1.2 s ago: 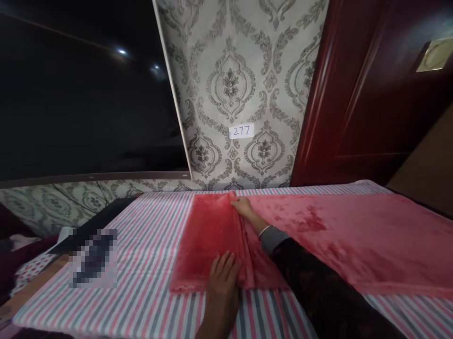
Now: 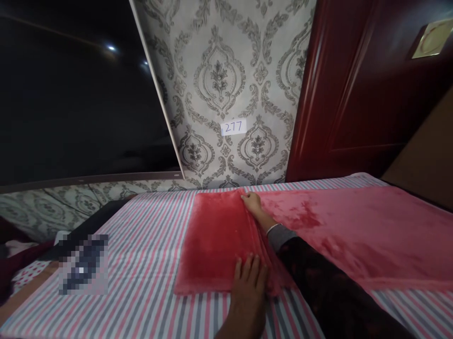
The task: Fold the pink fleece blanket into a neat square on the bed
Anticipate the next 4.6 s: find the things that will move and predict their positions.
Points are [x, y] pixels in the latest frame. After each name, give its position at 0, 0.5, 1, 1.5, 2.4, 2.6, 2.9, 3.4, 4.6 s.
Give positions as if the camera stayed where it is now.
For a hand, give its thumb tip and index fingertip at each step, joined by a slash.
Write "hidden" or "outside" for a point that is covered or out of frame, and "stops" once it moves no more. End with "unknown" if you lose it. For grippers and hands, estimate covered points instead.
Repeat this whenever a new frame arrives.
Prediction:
pink fleece blanket: [304, 234] [303, 233] [300, 234] [312, 233] [323, 240] [322, 240] [318, 239] [322, 241] [317, 241]
left hand: [263, 283]/[268, 266] [217, 212]/[219, 202] [219, 206]/[215, 197] [224, 216]/[222, 206] [249, 285]/[249, 263] [244, 286]/[246, 265] [254, 282]/[252, 265] [248, 270]/[252, 268] [237, 242]/[236, 248]
right hand: [243, 197]/[243, 200] [230, 196]/[229, 184] [231, 206]/[235, 196] [253, 220]/[249, 213] [272, 276]/[263, 248] [274, 281]/[263, 253] [284, 281]/[270, 273] [276, 278]/[268, 272] [265, 253]/[263, 251]

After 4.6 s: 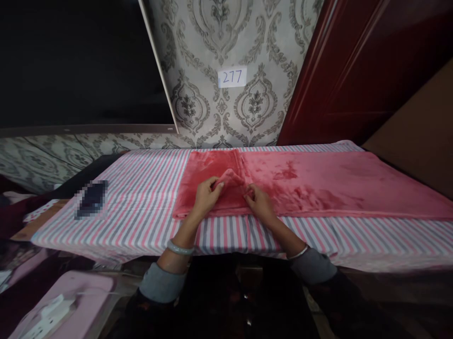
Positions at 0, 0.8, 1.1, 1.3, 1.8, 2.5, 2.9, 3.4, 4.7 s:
left hand: [223, 183]/[222, 189] [235, 210]/[241, 204] [231, 200]/[235, 195] [226, 193]/[229, 189] [224, 189]/[228, 185] [244, 213]/[249, 198] [241, 214]/[249, 200] [243, 214]/[250, 202] [240, 207]/[251, 191]
right hand: [246, 196]/[245, 194] [250, 195]/[248, 194] [248, 199]/[245, 196] [245, 205]/[242, 195] [247, 204]/[243, 204] [253, 200]/[247, 204] [241, 177]/[239, 178] [232, 160]/[234, 164] [236, 153]/[238, 146]

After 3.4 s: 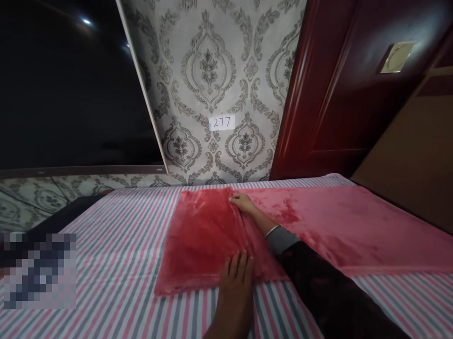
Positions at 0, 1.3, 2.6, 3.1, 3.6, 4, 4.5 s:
left hand: [246, 276]/[253, 258] [242, 267]/[254, 242] [210, 225]/[207, 212] [206, 199]/[202, 192] [207, 200]/[201, 193] [207, 200]/[201, 192] [209, 225]/[209, 210]
right hand: [229, 200]/[231, 204] [232, 191]/[233, 183] [220, 224]/[225, 211] [222, 200]/[226, 192] [224, 200]/[229, 192] [222, 220]/[226, 205] [223, 242]/[226, 219]

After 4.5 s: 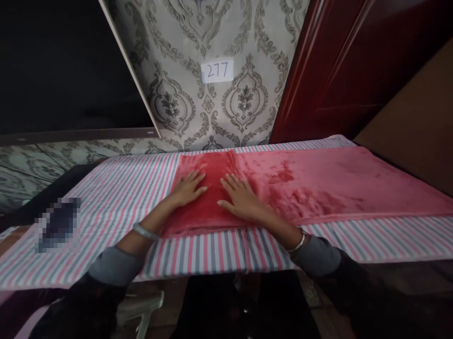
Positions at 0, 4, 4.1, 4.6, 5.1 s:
pink fleece blanket: [285, 186] [230, 199] [228, 199] [224, 202] [223, 204]
left hand: [204, 187]/[204, 174] [221, 165]/[225, 164] [226, 167]/[229, 166] [252, 166]/[248, 164] [244, 166]/[244, 158]
right hand: [219, 200]/[221, 181] [366, 163]/[369, 168] [338, 169]/[339, 170] [289, 222]/[276, 205] [267, 229]/[250, 210]

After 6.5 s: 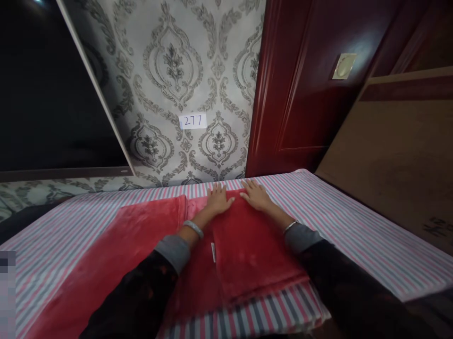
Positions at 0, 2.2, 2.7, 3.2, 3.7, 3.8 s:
left hand: [232, 200]/[226, 188] [217, 201]/[210, 191] [235, 208]/[226, 195] [236, 210]/[225, 198] [220, 208]/[217, 198] [219, 206]/[216, 195]
right hand: [241, 195]/[241, 184] [246, 288]/[231, 275] [245, 208]/[245, 194] [245, 212]/[246, 201] [228, 246]/[226, 229] [218, 287]/[217, 250]

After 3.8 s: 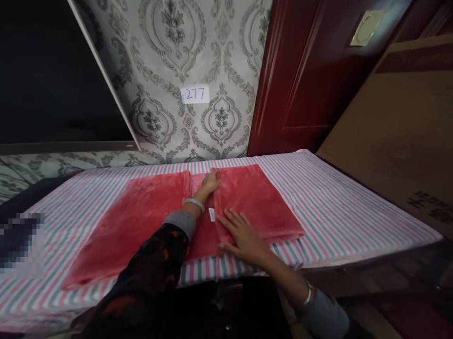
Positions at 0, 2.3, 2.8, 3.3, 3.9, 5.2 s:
left hand: [220, 180]/[217, 171] [180, 262]/[180, 234] [178, 260]/[186, 232] [177, 249]/[192, 228] [187, 248]/[190, 226] [147, 268]/[147, 247]
right hand: [219, 241]/[218, 214] [201, 200]/[196, 191] [184, 189]/[185, 177] [181, 181]/[182, 173] [170, 196]/[177, 179] [194, 253]/[183, 246]

